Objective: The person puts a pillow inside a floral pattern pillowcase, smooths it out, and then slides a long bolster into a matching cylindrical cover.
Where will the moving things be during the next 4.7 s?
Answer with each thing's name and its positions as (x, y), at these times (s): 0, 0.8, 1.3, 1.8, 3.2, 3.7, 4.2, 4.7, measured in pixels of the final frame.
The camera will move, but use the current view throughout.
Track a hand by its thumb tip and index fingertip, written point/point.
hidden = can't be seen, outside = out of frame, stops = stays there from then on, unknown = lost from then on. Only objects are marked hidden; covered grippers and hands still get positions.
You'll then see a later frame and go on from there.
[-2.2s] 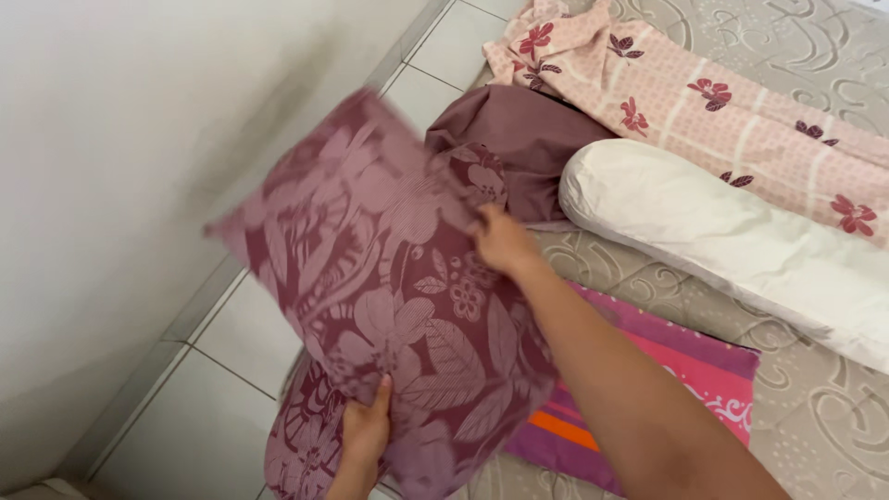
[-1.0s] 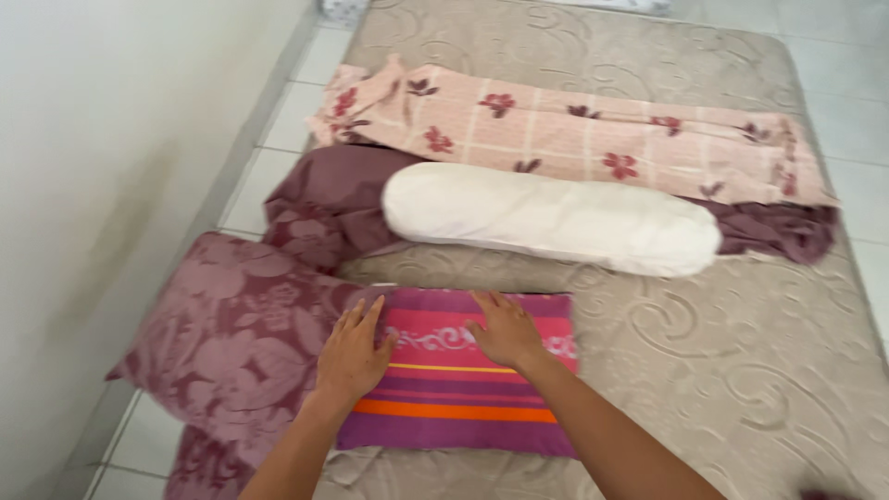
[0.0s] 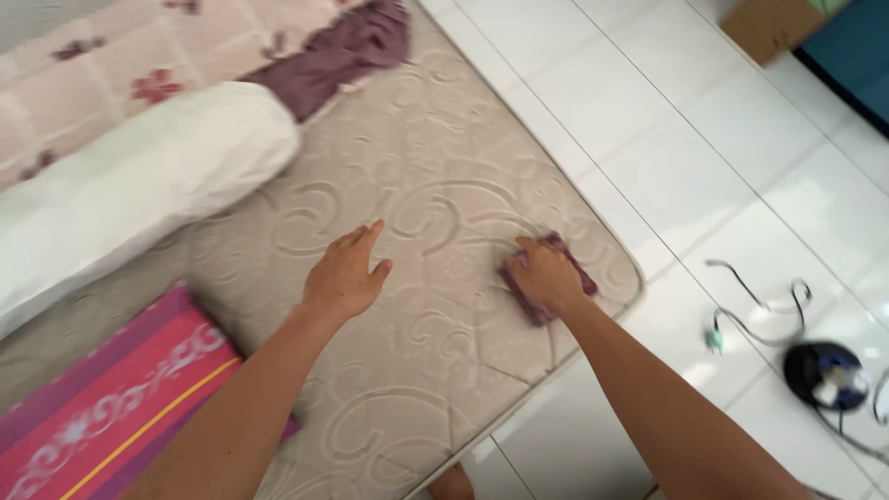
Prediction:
purple patterned bolster cover: (550, 278) (529, 265) (537, 233) (449, 114) hidden hidden outside hidden
left hand: (386, 264)/(375, 220) (424, 264)/(412, 225) (414, 253)/(401, 213) (299, 68)/(294, 56) unknown
right hand: (511, 261)/(517, 242) (499, 304)/(500, 278) (532, 257)/(526, 223) (536, 149)/(509, 92) outside unknown

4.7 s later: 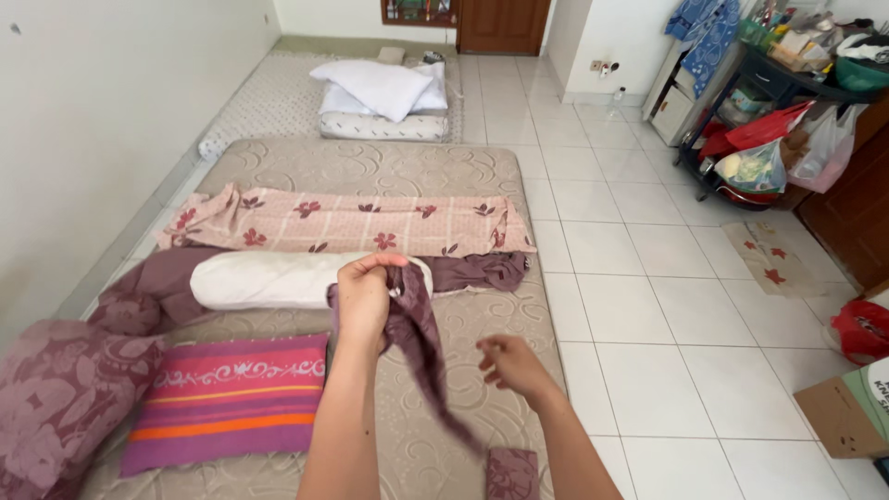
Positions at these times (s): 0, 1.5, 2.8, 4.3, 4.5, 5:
purple patterned bolster cover: (413, 333) (696, 258) (632, 124) (619, 168) (613, 177) (582, 165)
left hand: (389, 275)/(407, 264) (610, 145)/(609, 116) (612, 114)/(594, 101) (593, 157)/(579, 154) (612, 151)/(602, 151) (577, 159)/(575, 164)
right hand: (488, 347)/(479, 346) (632, 266)/(623, 266) (610, 113)/(593, 117) (586, 139)/(578, 141) (561, 140)/(552, 144) (537, 115)/(532, 117)

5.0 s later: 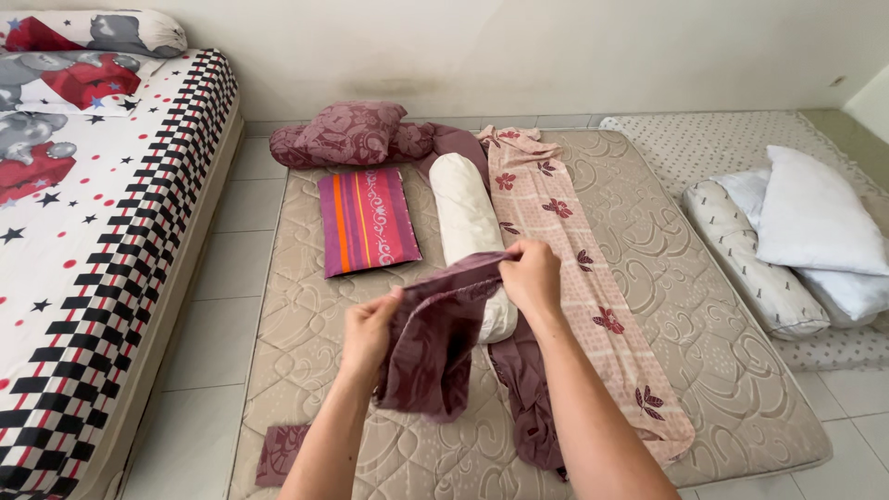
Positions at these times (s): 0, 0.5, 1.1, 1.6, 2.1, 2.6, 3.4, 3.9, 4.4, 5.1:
purple patterned bolster cover: (438, 326) (433, 343) (424, 372) (433, 358) (422, 374) (439, 382) (443, 373) (421, 386) (414, 354) (422, 378)
left hand: (407, 297)/(418, 307) (353, 335)/(354, 311) (374, 345)/(368, 294) (377, 331)/(393, 304) (360, 365)/(358, 326) (393, 354)/(401, 299) (404, 358)/(408, 310) (368, 356)/(369, 332) (355, 347)/(352, 300) (377, 364)/(370, 312)
right hand: (506, 262)/(502, 257) (490, 298)/(470, 299) (481, 337)/(467, 336) (504, 349)/(504, 340) (472, 342)/(448, 336) (489, 364)/(488, 353) (471, 369)/(468, 364) (457, 367)/(455, 349) (457, 334)/(436, 329) (458, 355)/(441, 345)

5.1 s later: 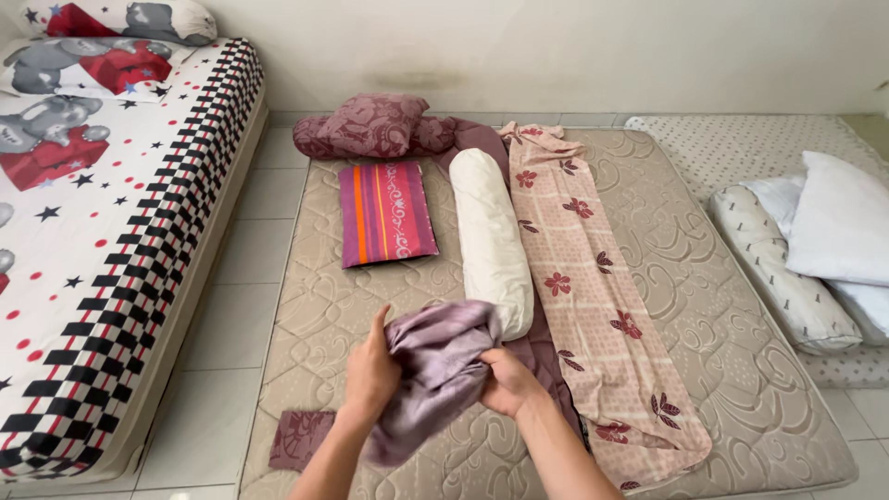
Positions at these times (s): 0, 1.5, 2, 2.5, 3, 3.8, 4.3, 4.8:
purple patterned bolster cover: (433, 372) (453, 378) (442, 362) (435, 372) (461, 357) (460, 367) (442, 378) (451, 374)
left hand: (390, 356)/(385, 305) (431, 364)/(420, 313) (396, 347)/(409, 320) (377, 364)/(372, 319) (434, 347)/(434, 297) (428, 349)/(434, 314) (386, 358)/(380, 319) (411, 364)/(408, 311)
right hand: (470, 351)/(454, 341) (482, 364)/(489, 358) (487, 359)/(482, 338) (475, 351)/(453, 347) (489, 357)/(497, 344) (487, 366)/(502, 346) (474, 378)/(460, 347) (471, 368)/(462, 355)

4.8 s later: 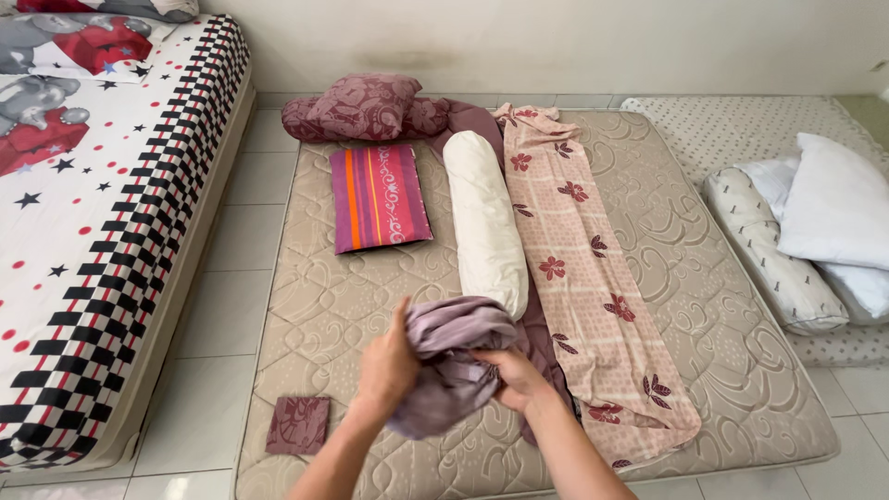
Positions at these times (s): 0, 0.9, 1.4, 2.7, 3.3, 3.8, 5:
purple patterned bolster cover: (451, 361) (443, 367) (472, 369) (435, 359) (447, 347) (399, 341) (413, 352)
left hand: (412, 352)/(408, 298) (388, 354)/(390, 306) (452, 366)/(443, 299) (369, 344)/(358, 293) (387, 369)/(409, 351) (351, 344)/(356, 321) (370, 361)/(367, 338)
right hand: (472, 354)/(462, 342) (477, 358)/(459, 342) (496, 356)/(506, 341) (492, 368)/(488, 306) (501, 342)/(503, 313) (450, 346)/(452, 334) (471, 365)/(460, 328)

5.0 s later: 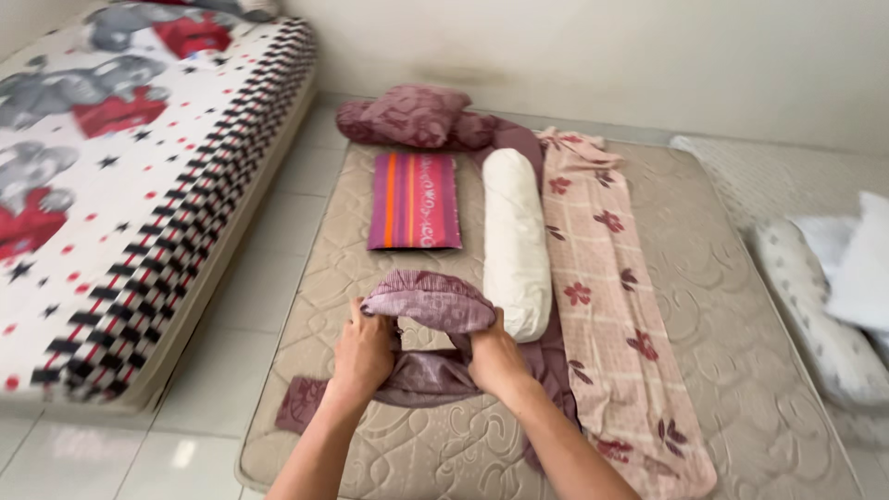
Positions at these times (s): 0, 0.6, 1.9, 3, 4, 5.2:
purple patterned bolster cover: (426, 333) (355, 376) (365, 392) (387, 346) (408, 353) (439, 334)
long white bolster: (515, 239) (515, 239) (515, 239) (515, 239) (537, 241) (510, 299)
left hand: (386, 335)/(386, 315) (288, 390)/(294, 366) (318, 396)/(317, 364) (373, 369)/(365, 352) (405, 374)/(400, 358) (452, 347)/(447, 330)
right hand: (479, 355)/(473, 319) (424, 373)/(419, 349) (417, 397)/(399, 377) (419, 341)/(407, 322) (486, 335)/(489, 309) (488, 399)/(490, 392)

